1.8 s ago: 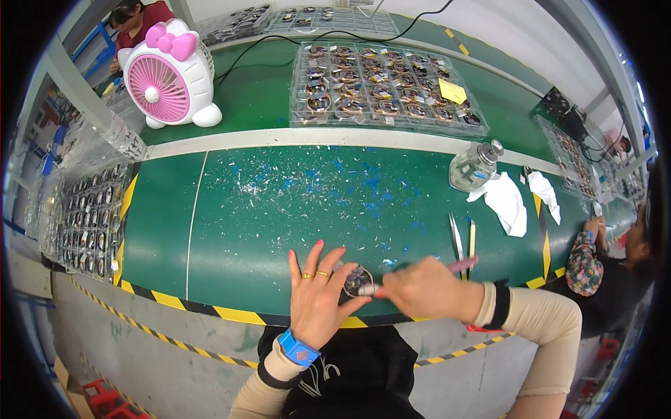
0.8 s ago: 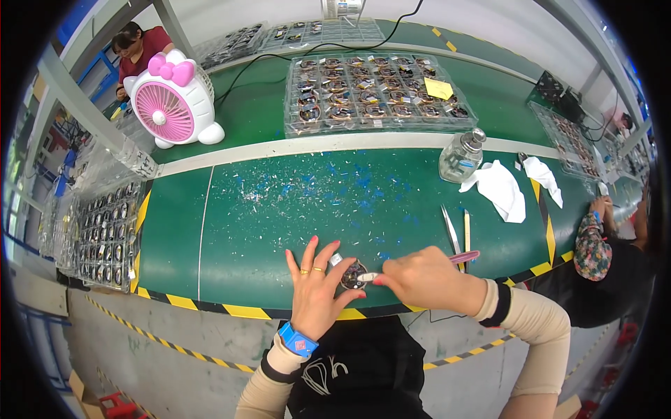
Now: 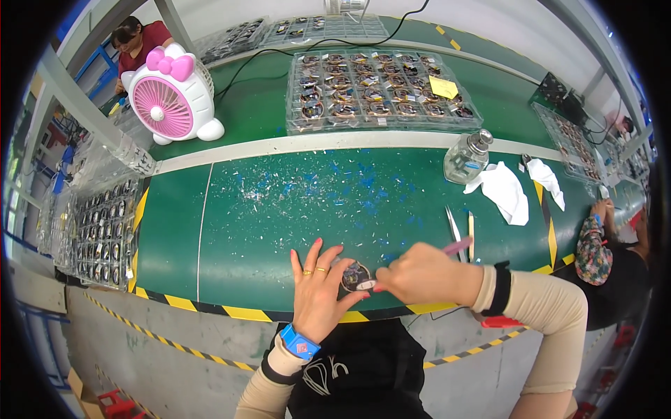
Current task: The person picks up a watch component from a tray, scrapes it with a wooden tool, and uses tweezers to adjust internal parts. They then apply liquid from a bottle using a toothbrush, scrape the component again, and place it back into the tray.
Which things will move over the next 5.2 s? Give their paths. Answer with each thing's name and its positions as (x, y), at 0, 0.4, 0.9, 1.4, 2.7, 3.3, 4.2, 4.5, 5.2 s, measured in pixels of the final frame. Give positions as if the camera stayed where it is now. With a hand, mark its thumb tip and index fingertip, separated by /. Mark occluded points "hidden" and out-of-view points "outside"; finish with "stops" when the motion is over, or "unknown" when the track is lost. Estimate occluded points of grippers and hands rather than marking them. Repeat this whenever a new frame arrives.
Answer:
pink toothbrush: (415, 266) (424, 258) (415, 257) (414, 258) (412, 291) (412, 294) (414, 248) (408, 240) (404, 243)
right hand: (384, 273)/(396, 267) (383, 280)/(399, 276) (377, 278)/(394, 273) (379, 280)/(395, 270) (372, 287)/(390, 294) (370, 294)/(388, 298) (378, 278)/(394, 269) (376, 274)/(391, 264) (375, 277)/(386, 267)

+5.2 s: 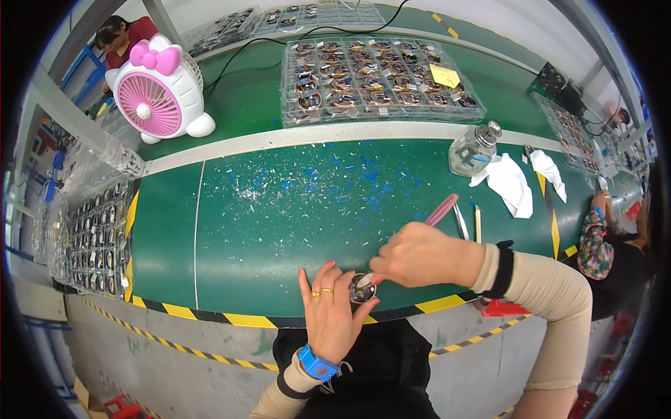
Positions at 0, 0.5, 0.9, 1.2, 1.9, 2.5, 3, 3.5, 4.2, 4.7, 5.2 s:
round watch component: hidden hidden (361, 290) (360, 288) (359, 286) (354, 286) (356, 285) (356, 288) (327, 244) (343, 238) (366, 252)
pink toothbrush: (409, 241) (419, 248) (419, 256) (416, 258) (420, 247) (413, 247) (411, 257) (409, 247) (420, 232) (490, 235) (452, 275)
right hand: (380, 277)/(392, 267) (383, 279)/(398, 270) (385, 283)/(400, 276) (383, 285)/(398, 278) (390, 248)/(405, 246) (378, 275)/(392, 270) (381, 287)/(392, 280) (377, 281)/(392, 272) (369, 254)/(394, 247) (456, 227)/(460, 232) (426, 267)/(430, 263)

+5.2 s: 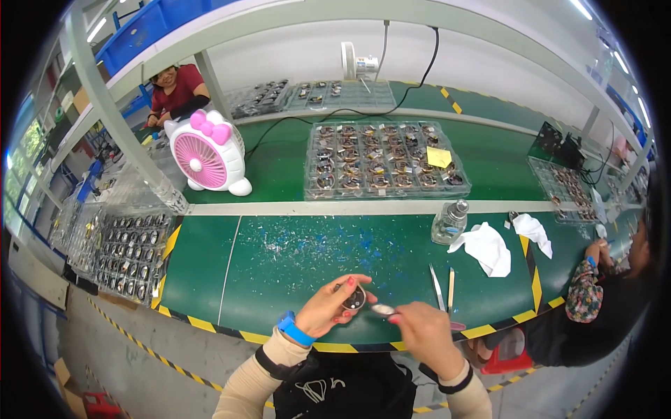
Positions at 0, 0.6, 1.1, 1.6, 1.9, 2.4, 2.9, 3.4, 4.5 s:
round watch component: (353, 297) (353, 300) (328, 291) (338, 299) (326, 308) (333, 306) (331, 298) (316, 298) (318, 303)
pink toothbrush: (418, 319) (403, 305) (479, 285) (476, 275) stops
left hand: (352, 280)/(365, 282) (356, 283)/(362, 289) (339, 277)/(345, 268) (353, 306)/(354, 276) (343, 318)/(347, 285) (342, 321)/(337, 272) (337, 310)/(334, 272) (326, 291)/(329, 271) (329, 308)/(325, 299)
right hand: (398, 312)/(401, 310) (367, 306)/(379, 312) (464, 270)/(468, 265) outside (335, 326)/(326, 306) (339, 303)/(336, 283) (342, 300)/(340, 285) (342, 302)/(340, 286) (336, 305)/(334, 299)

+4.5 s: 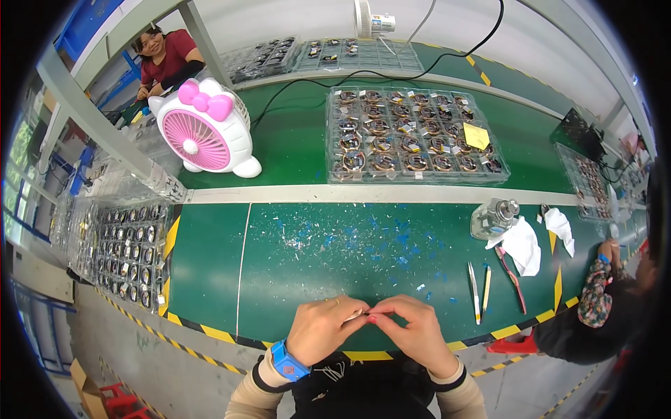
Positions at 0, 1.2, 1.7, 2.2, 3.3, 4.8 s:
round watch component: (354, 313) (347, 310) (354, 315) (358, 313) (361, 302) (347, 299)
left hand: (365, 317)/(362, 308) (353, 295)/(365, 300) (357, 296)/(371, 303) (354, 294)/(374, 299) (355, 308)/(358, 282) (340, 296)/(336, 280)
right hand: (375, 316)/(373, 309) (410, 280)/(414, 278) (384, 308)/(378, 299) (380, 305)/(376, 296) (374, 303)/(377, 300) (357, 316)/(358, 297)

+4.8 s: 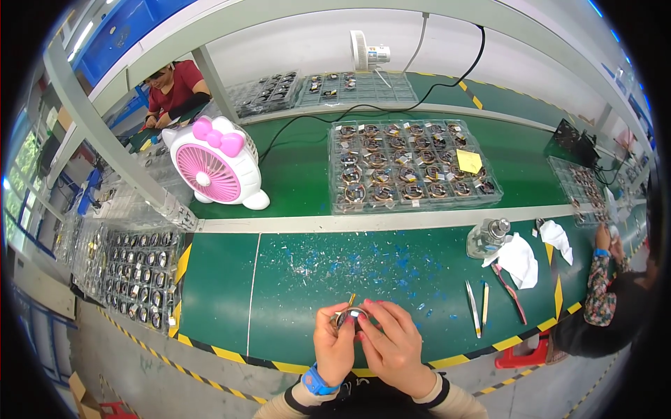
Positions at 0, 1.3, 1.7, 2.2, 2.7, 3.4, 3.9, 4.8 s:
round watch component: (352, 319) (351, 322) (352, 328) (346, 321) (354, 321) (364, 342) (370, 346) (376, 347)
metal tweezers: (474, 308) (474, 308) (474, 308) (474, 308) (474, 308) (474, 308) (474, 308) (419, 343)
left hand: (346, 317)/(342, 303) (346, 314)/(346, 301) (350, 321)/(351, 308) (343, 307)/(348, 299) (350, 305)/(359, 299) (370, 333)/(371, 324) (371, 360)/(371, 330) (384, 359)/(374, 331)
right hand: (362, 334)/(362, 316) (369, 325)/(370, 314) (365, 330)/(363, 317) (377, 327)/(376, 313) (382, 319)/(382, 308) (448, 314)/(456, 308) (483, 307)/(490, 297) (408, 348)/(409, 342)

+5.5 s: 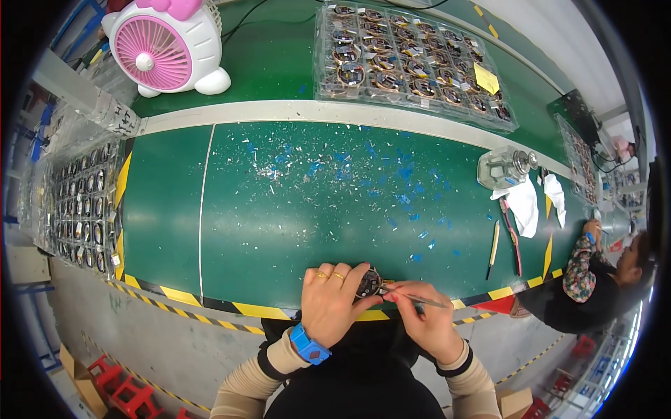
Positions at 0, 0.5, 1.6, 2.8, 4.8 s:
round watch component: (367, 283) (342, 288) (336, 16) (339, 15) hidden
metal tweezers: (415, 297) (462, 272) (446, 242) hidden hidden
left hand: (374, 297)/(366, 266) (353, 303)/(340, 269) (336, 30)/(328, 20) (331, 21)/(337, 21) (337, 25)/(329, 30)
right hand: (392, 298)/(397, 291) (420, 270)/(427, 262) (434, 258)/(438, 253) (435, 261)/(441, 255) (587, 238)/(577, 235)

